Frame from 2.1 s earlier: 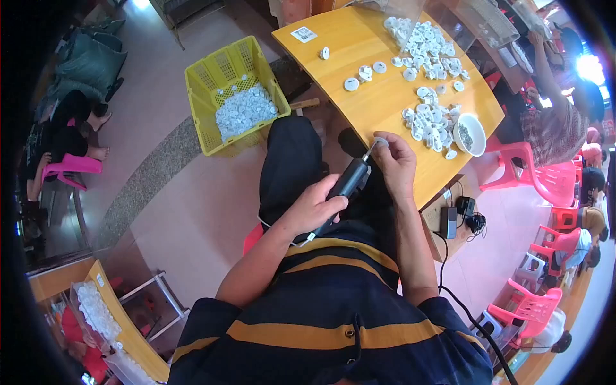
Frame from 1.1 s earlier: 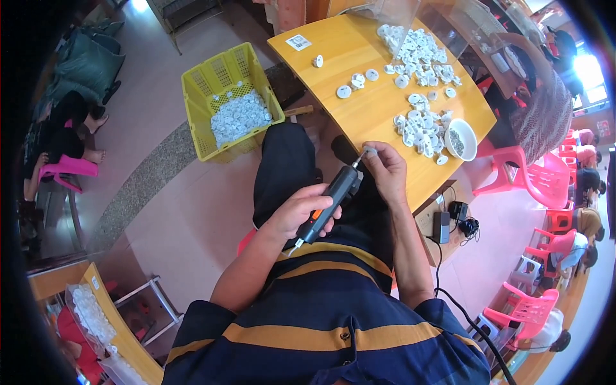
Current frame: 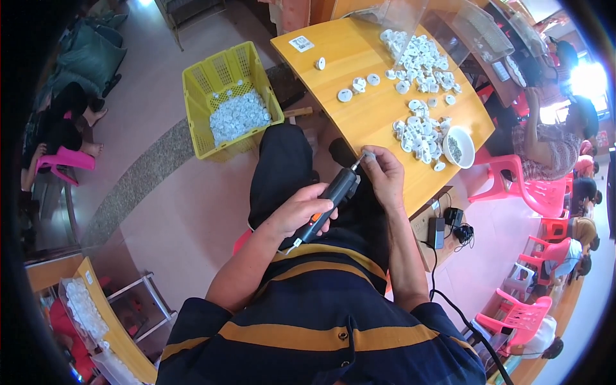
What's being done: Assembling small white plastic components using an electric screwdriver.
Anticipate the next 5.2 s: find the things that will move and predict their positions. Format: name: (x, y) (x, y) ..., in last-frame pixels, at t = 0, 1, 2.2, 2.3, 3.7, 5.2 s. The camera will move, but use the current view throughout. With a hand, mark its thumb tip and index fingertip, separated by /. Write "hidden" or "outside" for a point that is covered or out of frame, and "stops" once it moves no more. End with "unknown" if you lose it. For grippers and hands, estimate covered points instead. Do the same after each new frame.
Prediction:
black electric screwdriver: (330, 198) (322, 189) (326, 195) (326, 195) (332, 199) (340, 204)
round white plastic component: (369, 156) (373, 97) (333, 64) stops
left hand: (331, 204)/(336, 202) (322, 190)/(332, 188) (332, 201)/(334, 195) (332, 202)/(335, 195) (334, 210)/(339, 200) (340, 217)/(349, 200)
right hand: (366, 157)/(365, 149) (372, 97)/(372, 87) (453, 146)/(456, 143) (452, 145)/(455, 142) (452, 137)/(455, 139) (383, 154)/(386, 153)

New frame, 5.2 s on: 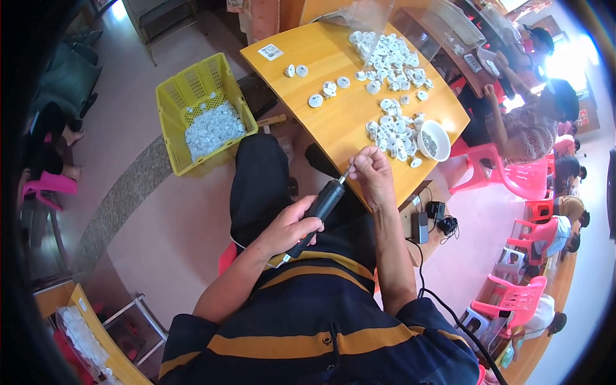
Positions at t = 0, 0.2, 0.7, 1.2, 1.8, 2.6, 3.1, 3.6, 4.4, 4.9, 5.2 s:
round white plastic component: (416, 163) (416, 163) (416, 163) (417, 160) (414, 168) (366, 162) (359, 164) stops
right hand: (357, 156)/(360, 155) (355, 158)/(358, 157) (365, 158)/(361, 155) (417, 163)/(420, 156) (413, 166)/(413, 162) (362, 162)/(363, 154) (358, 167)/(358, 157) stops

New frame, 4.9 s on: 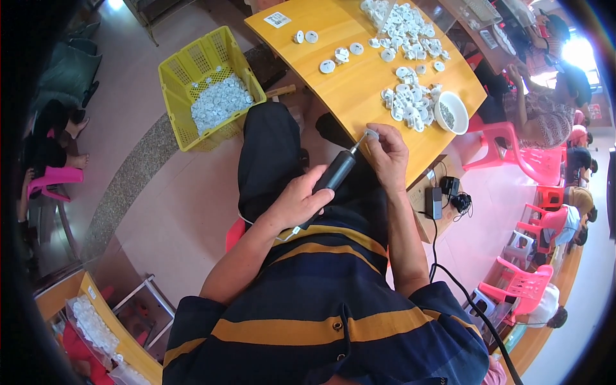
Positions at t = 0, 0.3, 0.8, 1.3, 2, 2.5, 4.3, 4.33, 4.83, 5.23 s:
black electric screwdriver: (329, 181) (328, 182) (326, 188) (327, 186) (326, 184) (325, 184) (313, 173) (315, 172) (324, 171) (322, 170)
left hand: (332, 193)/(336, 175) (331, 193)/(336, 177) (331, 194)/(337, 187) (332, 190)/(337, 184) (332, 192)/(337, 177) (330, 193)/(335, 172) (320, 178)/(322, 161) (322, 178)/(324, 162) (334, 179)/(335, 163) (335, 178)/(333, 157)
right hand: (369, 137)/(369, 128) (369, 138)/(369, 129) (367, 139)/(366, 133) (367, 138)/(365, 132) (366, 138)/(364, 131) (365, 139)/(363, 134) (451, 102)/(455, 99) (456, 112)/(459, 109) (444, 119)/(442, 117) (450, 104)/(450, 104)

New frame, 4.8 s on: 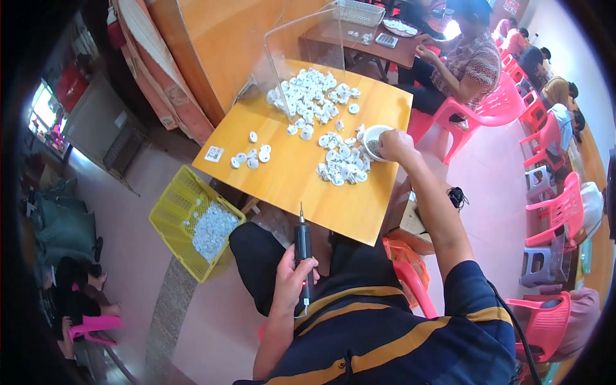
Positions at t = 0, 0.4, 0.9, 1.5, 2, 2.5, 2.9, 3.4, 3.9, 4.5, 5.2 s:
black electric screwdriver: (303, 258) (303, 258) (303, 258) (317, 260) (316, 261) (314, 262) (310, 262) (312, 270) (313, 262) (312, 264) (318, 265)
round white plastic component: hidden hidden hidden hidden hidden hidden hidden hidden hidden (354, 182) (344, 194)
small metal screw: hidden hidden hidden (326, 195) (321, 204) (320, 210) (318, 210) (319, 219) (316, 206) (315, 207) (325, 208)
left hand: (312, 260)/(309, 247) (314, 259)/(307, 243) (315, 261)/(310, 247) (326, 269)/(322, 250) (322, 267)/(321, 250) (320, 267)/(319, 251) (318, 266)/(316, 248) (312, 270)/(319, 260) (316, 265)/(317, 246) (316, 266)/(317, 250) (323, 269)/(322, 250)
right hand: (385, 147)/(384, 146) (375, 138)/(376, 137) (377, 143)/(375, 139) (331, 189)/(330, 185) (324, 201)/(321, 198) (322, 207)/(318, 204) (319, 206)/(316, 202) (320, 211)/(316, 208) (340, 193)/(340, 181) (352, 187)/(356, 183) (343, 199)/(347, 192)

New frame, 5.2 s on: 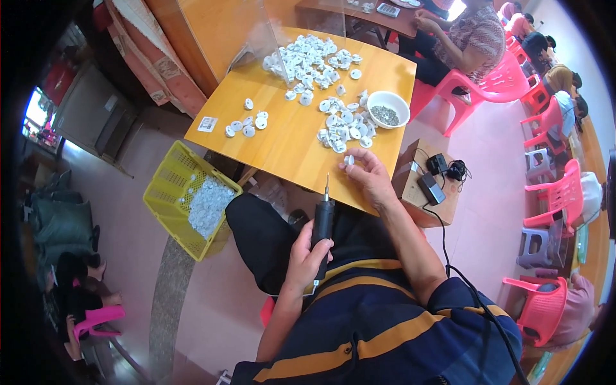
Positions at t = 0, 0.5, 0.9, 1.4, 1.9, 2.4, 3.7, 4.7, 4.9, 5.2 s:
round white plastic component: (348, 161) (344, 170) (339, 173) (331, 178) (331, 179) (332, 179) (332, 182) stops
right hand: (348, 165)/(351, 159) (342, 169)/(343, 163) (340, 173)/(335, 167) (338, 173)/(332, 171) (337, 176)/(331, 172) (336, 177)/(329, 172) (335, 176)/(330, 173) (335, 179)/(329, 178) stops

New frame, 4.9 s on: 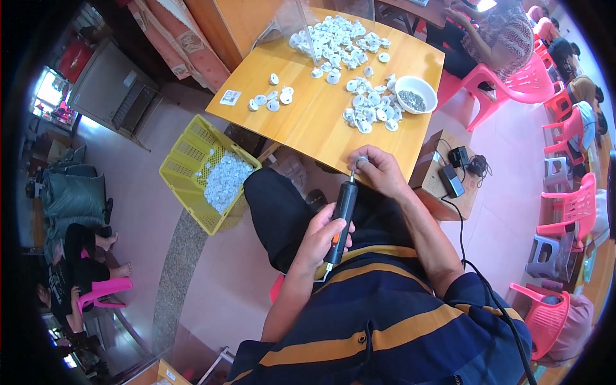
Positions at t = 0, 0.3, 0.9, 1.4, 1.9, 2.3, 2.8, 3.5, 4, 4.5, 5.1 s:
black electric screwdriver: (341, 220) (341, 219) (343, 218) (345, 218) (322, 209) (320, 209) (327, 210) (329, 211) (333, 211) (340, 214) (342, 217)
round white plastic component: (362, 160) (361, 160) (360, 160) (355, 157) (311, 130) (261, 87) stops
right hand: (358, 161)/(351, 159) (358, 160)/(351, 159) (358, 161)/(351, 159) (358, 161)/(352, 157) (332, 137)/(328, 119) (341, 100)/(339, 78) (411, 100)/(411, 96) (408, 94)/(412, 93) (412, 84)/(415, 82) (362, 136)/(362, 135) (354, 148)/(355, 144)

